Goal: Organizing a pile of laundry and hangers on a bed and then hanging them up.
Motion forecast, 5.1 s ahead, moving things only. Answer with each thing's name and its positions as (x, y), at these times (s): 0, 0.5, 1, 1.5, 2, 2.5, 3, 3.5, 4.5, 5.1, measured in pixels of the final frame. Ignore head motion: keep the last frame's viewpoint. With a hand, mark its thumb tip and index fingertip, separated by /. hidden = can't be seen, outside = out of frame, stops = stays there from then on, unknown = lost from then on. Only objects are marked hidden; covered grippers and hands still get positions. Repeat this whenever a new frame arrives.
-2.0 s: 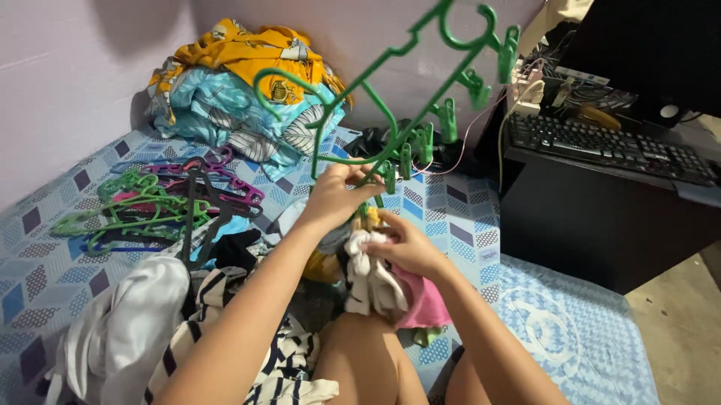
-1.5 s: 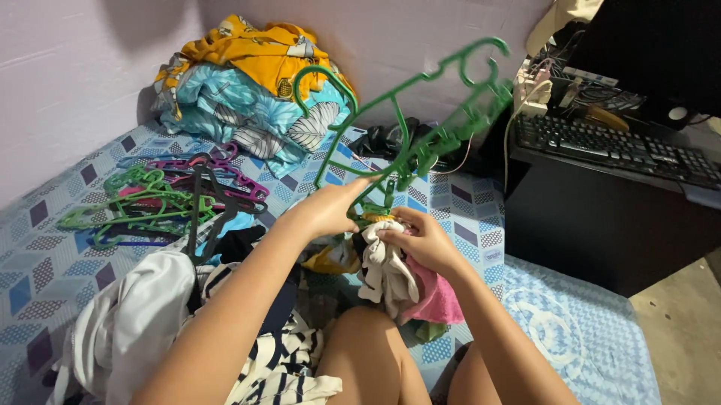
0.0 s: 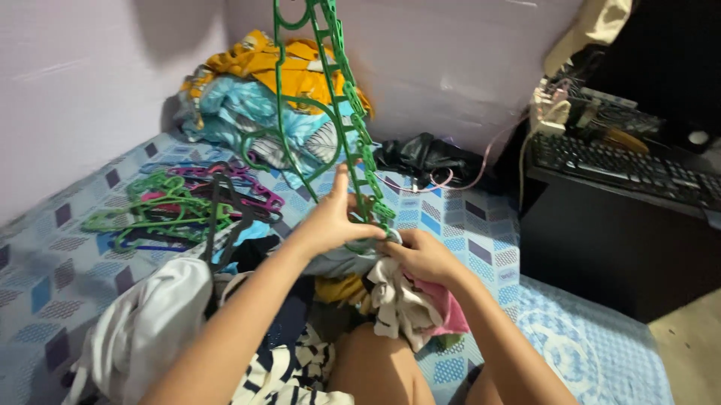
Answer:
green clip hanger: (329, 124) (253, 114) (90, 114) (171, 151) (201, 183) stops
bunch of pink and white small garments: (411, 301) (421, 295) (421, 289) (378, 281) (355, 300) (348, 299) (346, 300) (345, 310) (436, 262) (436, 262)
gray-blue garment: (344, 261) (342, 243) (352, 254) (299, 245) (280, 250) stops
left hand: (380, 236)/(348, 158) (341, 197)/(303, 157) (232, 163)/(199, 144) (238, 201)/(191, 171) (331, 250)/(295, 208) (336, 312)/(319, 287) (314, 311)/(300, 291) (342, 331)/(323, 316) unknown
right hand: (383, 247)/(387, 256) (377, 243)/(378, 251) (377, 244)/(386, 247) (303, 286)/(299, 273) (342, 281)/(346, 257) (379, 299)/(368, 289) (410, 326)/(391, 312) (487, 278)/(469, 258) outside outside

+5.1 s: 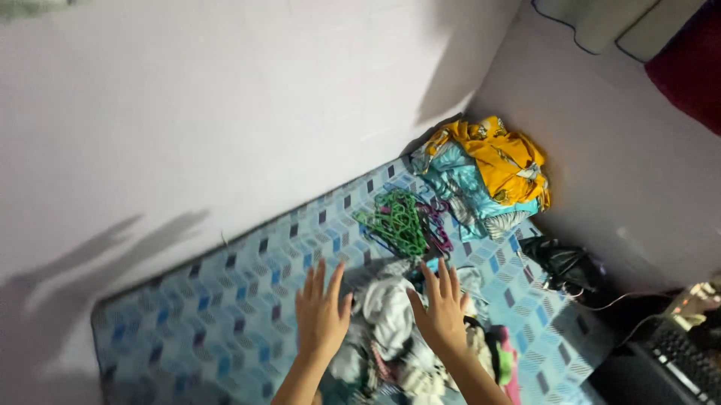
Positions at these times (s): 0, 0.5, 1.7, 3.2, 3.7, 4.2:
green clip hanger: (399, 222) (399, 222) (399, 222) (403, 225) (412, 200) (390, 194)
black hanger: hidden hidden hidden (410, 243) (410, 243) (425, 280)
left hand: (349, 292)/(340, 260) (315, 240)/(315, 210) (393, 154)/(404, 128) (417, 188)/(420, 190) (420, 196)/(419, 199) (416, 185)/(425, 178)
right hand: (408, 290)/(424, 262) (391, 261)/(410, 239) (412, 161)/(423, 160) (418, 215)/(414, 220) (423, 207)/(433, 205) (428, 293)/(432, 301)

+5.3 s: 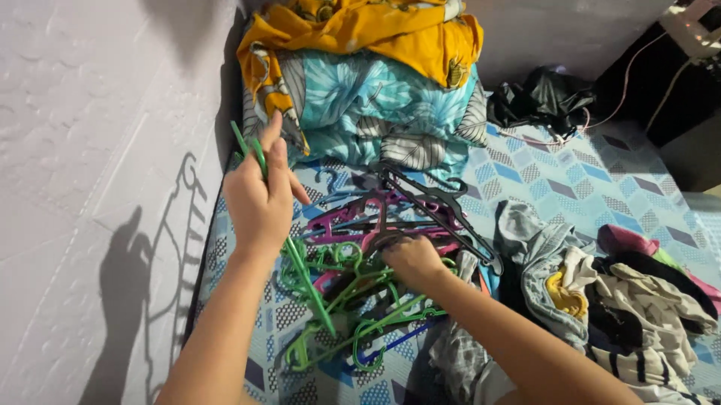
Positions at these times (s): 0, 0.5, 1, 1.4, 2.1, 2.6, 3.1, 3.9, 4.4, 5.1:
green clip hanger: (287, 247) (300, 266) (298, 255) (268, 256) (286, 291) (301, 277) (254, 287) (347, 278) (308, 286) (334, 269)
green clip hanger: (360, 287) (360, 287) (368, 287) (372, 264) (416, 294) (351, 260) (265, 293) (371, 296) (323, 302) (354, 281)
light green hanger: (366, 309) (390, 171) (405, 197) (405, 197) (405, 197) (405, 197) (405, 197) (395, 206) (388, 225) (367, 206)
black hanger: hidden hidden hidden (400, 300) (400, 300) (400, 300) (388, 273) (393, 307) (356, 318) (388, 297)
left hand: (282, 144)/(287, 120) (312, 158)/(312, 136) (315, 163)/(315, 126) (286, 153)/(306, 138) (306, 157)/(350, 184) (310, 156)/(330, 194) (261, 134)/(292, 169) (351, 184)/(347, 170) (313, 171)/(302, 151) (350, 191)/(331, 177)
right hand: (395, 269)/(391, 260) (429, 184)/(432, 166) (377, 298)/(382, 278) (397, 292)/(390, 285) (393, 190)/(402, 192) (425, 180)/(426, 176) (417, 255)/(419, 240) (407, 204)/(407, 199) (417, 207)/(416, 208) (381, 224)/(377, 205)

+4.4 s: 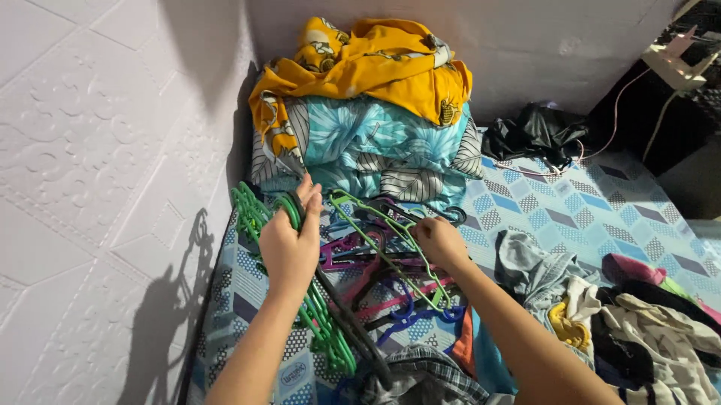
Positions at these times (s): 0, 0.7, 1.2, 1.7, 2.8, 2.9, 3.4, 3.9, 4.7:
green clip hanger: (310, 298) (335, 286) (336, 282) (316, 276) (308, 281) (309, 289) (327, 298) (321, 276) (320, 286)
green clip hanger: (318, 298) (345, 285) (344, 279) (325, 274) (311, 282) (312, 290) (330, 298) (324, 277) (330, 287)
light green hanger: (389, 247) (364, 225) (357, 259) (335, 275) (320, 281) (323, 290) (347, 293) (340, 274) (337, 286)
black hanger: (344, 309) (373, 296) (355, 283) (346, 284) (323, 287) (326, 296) (351, 313) (340, 287) (348, 296)
black hanger: (377, 287) (377, 287) (377, 287) (389, 246) (319, 271) (321, 282) (342, 304) (338, 277) (355, 290)
dark blue hanger: (411, 318) (411, 318) (411, 318) (411, 318) (395, 314) (392, 305) (359, 285) (339, 266) (303, 196)
pink hanger: (383, 287) (383, 287) (383, 287) (383, 287) (383, 287) (383, 287) (383, 287) (372, 264) (362, 247)
left hand: (316, 195)/(307, 177) (351, 214)/(334, 201) (334, 201)/(344, 204) (300, 190)/(315, 188) (314, 192)/(310, 173) (311, 191)/(305, 171) (341, 200)/(329, 202) (314, 191)/(326, 206) (334, 210)/(332, 199)
right hand: (418, 231)/(417, 232) (380, 245)/(376, 227) (408, 246)/(399, 233) (400, 253)/(397, 245) (417, 308)/(413, 298) (406, 294)/(407, 287) (345, 244)/(354, 234) (365, 226)/(371, 230) (360, 242)/(365, 235)

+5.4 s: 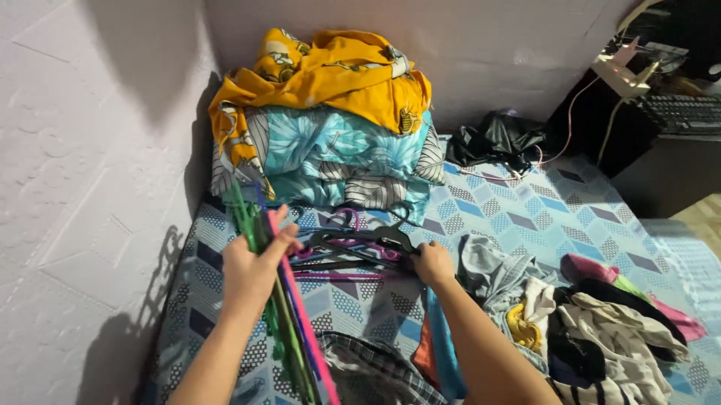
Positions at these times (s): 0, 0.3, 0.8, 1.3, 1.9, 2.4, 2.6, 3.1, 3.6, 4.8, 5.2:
green clip hanger: (276, 309) (293, 306) (272, 300) (251, 311) (258, 321) (229, 328) (234, 331) (249, 316) (244, 310) (269, 254) (293, 263)
green clip hanger: (282, 309) (299, 306) (279, 300) (259, 308) (265, 318) (235, 325) (240, 327) (255, 313) (251, 307) (273, 247) (296, 255)
light green hanger: (290, 315) (310, 306) (291, 306) (272, 307) (273, 307) (245, 320) (250, 316) (255, 307) (261, 298) hidden hidden
black hanger: (297, 321) (318, 312) (301, 308) (282, 315) (268, 329) (255, 343) (264, 338) (281, 317) (277, 318) hidden hidden
black hanger: (300, 313) (320, 306) (303, 302) hidden hidden hidden hidden hidden hidden hidden hidden
dark blue hanger: (287, 287) (310, 289) (275, 265) (263, 281) (256, 274) (230, 299) (235, 295) (246, 287) (245, 275) (246, 209) (273, 210)
pink hanger: (302, 304) (324, 300) (311, 292) (293, 303) (294, 305) (257, 320) (266, 319) (274, 298) (276, 305) (325, 234) (363, 235)
black hanger: (383, 242) (349, 227) (293, 270) hidden hidden hidden hidden hidden hidden hidden hidden
purple hanger: (349, 253) (349, 253) (345, 257) (322, 254) (271, 294) (230, 318) (237, 318) (236, 296) (237, 303) (275, 196) (320, 135)
steel blue hanger: (327, 242) (327, 242) (327, 242) (327, 242) (327, 242) (327, 242) (281, 255) (83, 334) (200, 334) hidden hidden
black hanger: (355, 264) (355, 264) (355, 264) (355, 264) (355, 264) (352, 265) (349, 268) (349, 268) (346, 262) (345, 241) (367, 228)
left hand: (296, 228)/(287, 211) (294, 225)/(294, 206) (275, 222)/(280, 214) (261, 226)/(258, 212) (262, 226)/(265, 234) (228, 225)/(226, 216) (241, 226)/(236, 220) (254, 220)/(252, 223) (249, 221)/(245, 213) (364, 264)/(331, 214) (413, 252)/(365, 226)
right hand: (412, 258)/(420, 250) (375, 246)/(377, 237) (351, 265)/(346, 249) (361, 257)/(363, 249) (320, 256)/(320, 263) (349, 264)/(349, 253) (347, 260)/(346, 251) (313, 306)/(318, 284) (384, 269)/(388, 254) (333, 274)/(340, 219) unknown

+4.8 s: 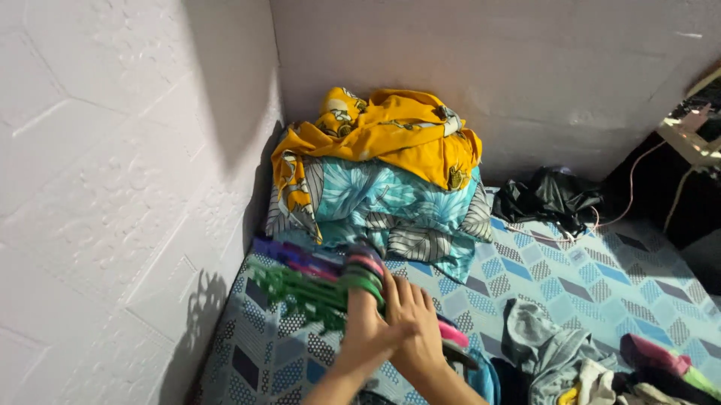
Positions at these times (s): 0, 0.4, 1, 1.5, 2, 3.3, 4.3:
green clip hanger: (321, 298) (344, 311) (318, 351) hidden hidden hidden hidden
green clip hanger: (326, 291) (348, 303) (323, 336) hidden hidden hidden hidden
dark blue hanger: (310, 259) (332, 272) (267, 284) hidden hidden hidden hidden
pink hanger: (377, 287) (413, 300) (417, 300) hidden hidden hidden hidden
purple hanger: (360, 276) (387, 289) (379, 290) hidden hidden hidden hidden
black hanger: (394, 295) (418, 286) (443, 293) hidden hidden hidden hidden
left hand: (415, 323)/(381, 264) (462, 315)/(413, 279) (504, 279)/(484, 243) unknown

